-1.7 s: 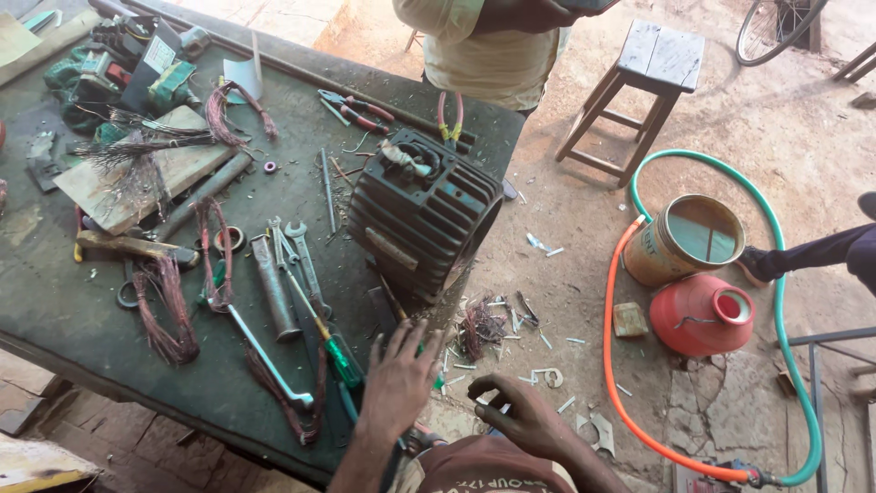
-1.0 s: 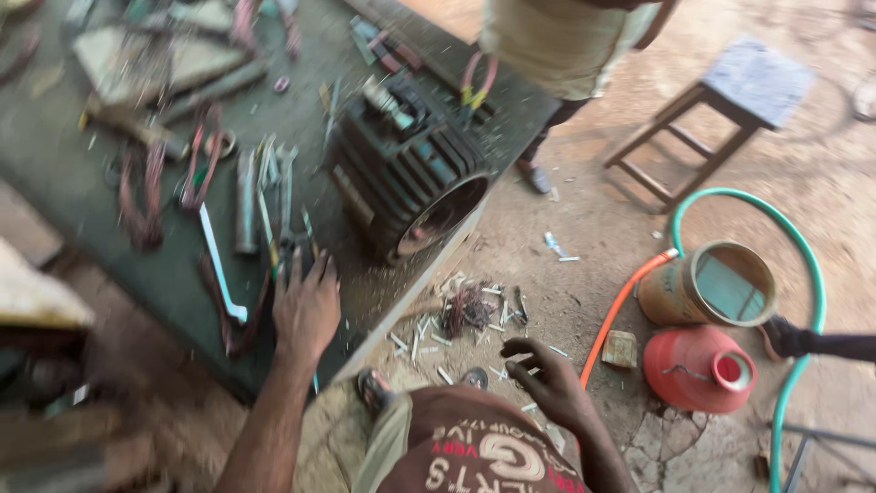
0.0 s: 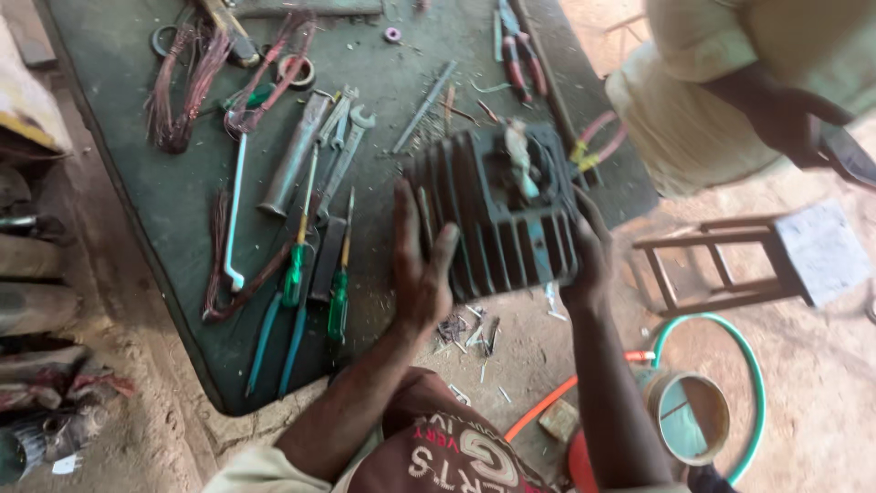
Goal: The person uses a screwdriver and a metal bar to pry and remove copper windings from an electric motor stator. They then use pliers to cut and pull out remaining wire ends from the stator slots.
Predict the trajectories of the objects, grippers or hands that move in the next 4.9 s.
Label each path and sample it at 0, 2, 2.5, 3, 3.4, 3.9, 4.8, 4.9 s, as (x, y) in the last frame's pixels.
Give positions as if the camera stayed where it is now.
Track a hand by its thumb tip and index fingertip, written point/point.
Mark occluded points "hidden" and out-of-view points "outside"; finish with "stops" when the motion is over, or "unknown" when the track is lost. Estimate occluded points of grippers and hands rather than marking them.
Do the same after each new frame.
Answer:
dark finned motor stator housing: (495, 212) hidden (489, 159) (477, 191) (429, 197) (394, 232) (352, 267) (352, 267)
bunch of long sleeved copper lead wires: hidden hidden hidden hidden (439, 214) (439, 214) (337, 270) (317, 326)

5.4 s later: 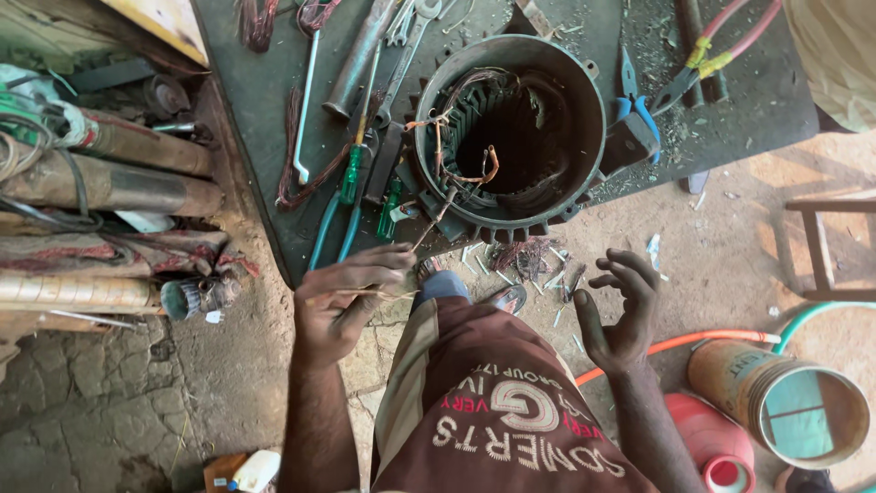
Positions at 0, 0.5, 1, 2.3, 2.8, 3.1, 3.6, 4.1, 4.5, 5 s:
bunch of long sleeved copper lead wires: (404, 267) (449, 213) (449, 213) (449, 213) (449, 213) (449, 213) (379, 91) (354, 157) (349, 171) (360, 146)
short brown sleeved wire end: hidden hidden hidden hidden hidden hidden (465, 59) (469, 85) (450, 88) (455, 108)
short orange sleeved wire end: hidden hidden (367, 192) (424, 219) (394, 179) (394, 179) (385, 137) (387, 127) (384, 120) (390, 108)
left hand: (383, 285)/(384, 275) (410, 160)/(402, 122) (380, 204)/(377, 190) (431, 228)/(412, 192) (408, 205)/(370, 167) (416, 222)/(427, 182) (432, 156)/(434, 147) (445, 165)/(445, 133) (447, 152)/(438, 145) (457, 162)/(446, 148)
right hand: (583, 289)/(619, 265) (570, 261)/(604, 235) (576, 240)/(617, 222) (435, 288)/(425, 285) (433, 278)/(431, 285) (422, 259)/(428, 251) (489, 82)/(529, 56) (470, 150)/(486, 98) (464, 140)/(460, 129) (713, 43)/(700, 49)

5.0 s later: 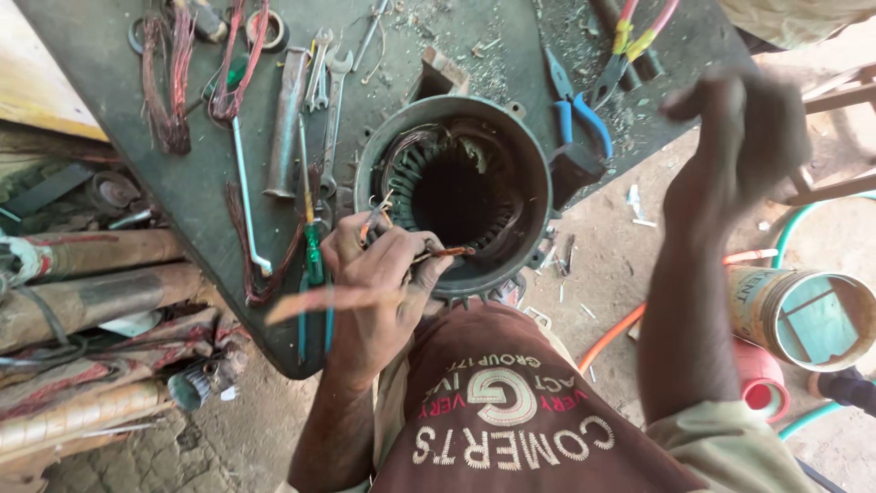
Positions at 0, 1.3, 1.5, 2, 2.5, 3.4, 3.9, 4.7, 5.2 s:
pliers with red and yellow handles: (627, 45) (815, 201) (763, 262) (710, 339) (615, 310) (517, 271) (542, 284) (616, 353) (619, 332)
bunch of long sleeved copper lead wires: (349, 297) (317, 295) (347, 294) (331, 214) (370, 182) (370, 191) (370, 186) (289, 317) (228, 380)
short orange sleeved wire end: (367, 227) hidden hidden hidden hidden hidden hidden hidden (297, 262)
left hand: (452, 259)/(437, 245) (426, 267)/(422, 247) (426, 274)/(407, 238) (403, 244)/(383, 231) (459, 251)/(444, 237) (471, 248)/(453, 239) (475, 245)/(457, 234) (427, 260)/(410, 257) (305, 326)/(308, 302)
right hand: (710, 83)/(693, 85) (807, 248)/(776, 246) (771, 313)/(741, 301) (723, 342)/(684, 326) (620, 339)/(655, 310) (548, 283)/(590, 271) (542, 300)/(583, 277) (604, 372)/(603, 331) (608, 336)/(592, 321)

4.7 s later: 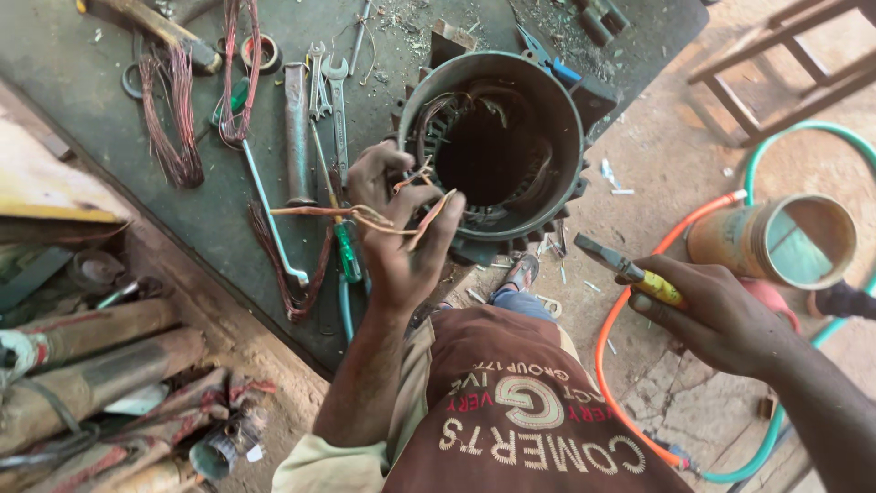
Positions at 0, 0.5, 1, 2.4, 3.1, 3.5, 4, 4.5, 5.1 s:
pliers with red and yellow handles: (646, 281) (642, 271) (611, 257) (491, 300) (482, 301) (469, 305) (457, 302) (465, 306) (477, 310)
bunch of long sleeved copper lead wires: (363, 215) (303, 286) (314, 307) (348, 323) (342, 314) (335, 340) (350, 347) (347, 333) (347, 312)
left hand: (461, 201)/(444, 203) (351, 281)/(350, 260) (347, 307)/(330, 282) (388, 315)/(384, 312) (346, 300)/(288, 303) (366, 309)/(302, 311) (394, 313)/(344, 310) (378, 304)/(361, 297) (369, 288)/(359, 283)
right hand: (636, 306)/(627, 273) (631, 282)/(613, 274) (605, 272)/(583, 261) (504, 325)/(483, 303) (492, 325)/(480, 315) (474, 328)/(463, 307) (457, 324)/(462, 326) (456, 333)/(466, 334) (486, 332)/(475, 290)

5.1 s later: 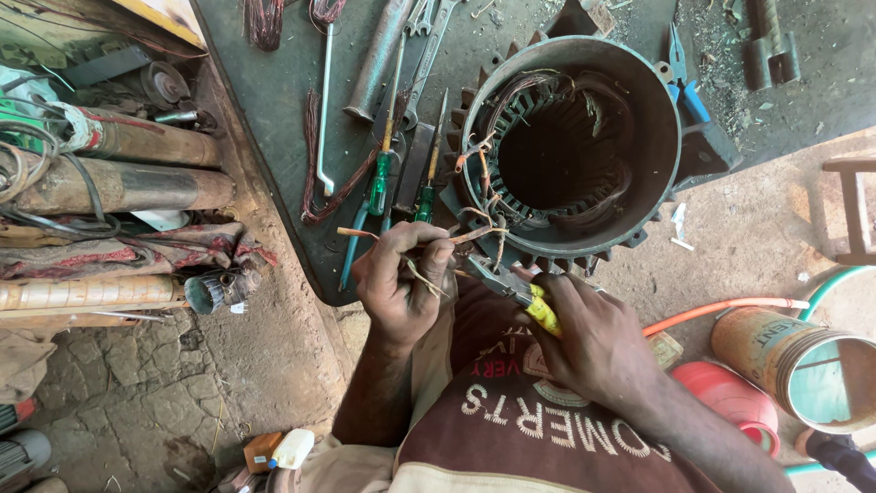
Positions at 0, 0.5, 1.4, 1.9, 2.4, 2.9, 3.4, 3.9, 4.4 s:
pliers with red and yellow handles: (531, 301) (539, 302) (543, 298) (523, 307) (537, 348) (518, 297) (476, 281) (474, 279) (488, 286)
bunch of long sleeved copper lead wires: (415, 256) (411, 261) (422, 247) (405, 284) (396, 269) (374, 278) (367, 287) (371, 285) (374, 280)
left hand: (446, 242)/(438, 232) (447, 247)/(438, 241) (446, 233)/(435, 232) (432, 268)/(421, 267) (410, 255)/(405, 250) (392, 256)/(385, 253) (394, 276)/(387, 270) (398, 279)/(391, 273) (402, 275)/(394, 268)
right hand: (530, 326)/(537, 281) (536, 328)/(525, 290) (537, 310)/(551, 277) (520, 334)/(500, 271) (552, 369)/(536, 313) (516, 324)/(500, 277) (470, 302)/(469, 320) (465, 300)/(475, 325) (470, 308)/(479, 319)

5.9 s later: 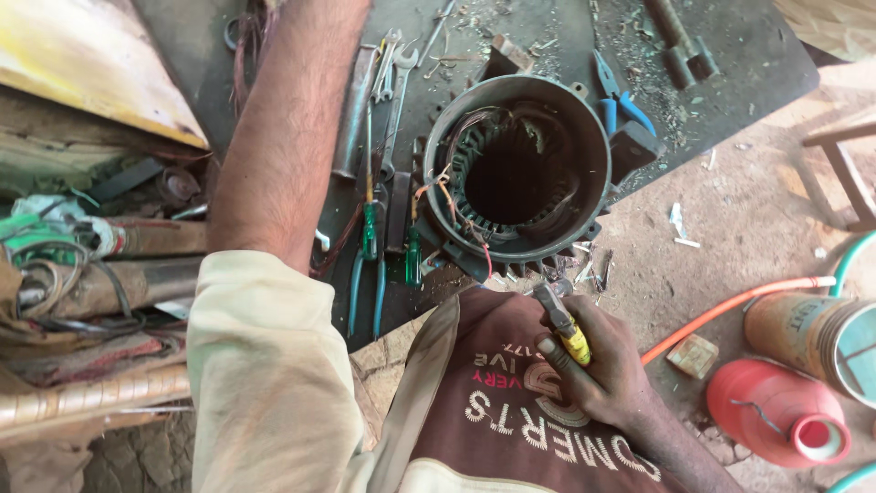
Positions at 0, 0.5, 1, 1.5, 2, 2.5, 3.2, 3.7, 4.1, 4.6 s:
pliers with red and yellow handles: (569, 333) (587, 334) (597, 326) (590, 329) (569, 324) (452, 319) (445, 298) (457, 298) (459, 302) (609, 330)
short orange sleeved wire end: (419, 194) (419, 194) (419, 194) (452, 155) (438, 179) (376, 190) (402, 230) (413, 238) (417, 246) (286, 200)
right hand: (543, 341)/(550, 321) (556, 343)/(565, 323) (566, 335)/(577, 324) (560, 337)/(570, 318) (539, 346)/(545, 321) (453, 344)/(455, 338) (447, 314)/(436, 333) (451, 319)/(451, 337) (448, 326)/(446, 325) (595, 373)/(589, 342)

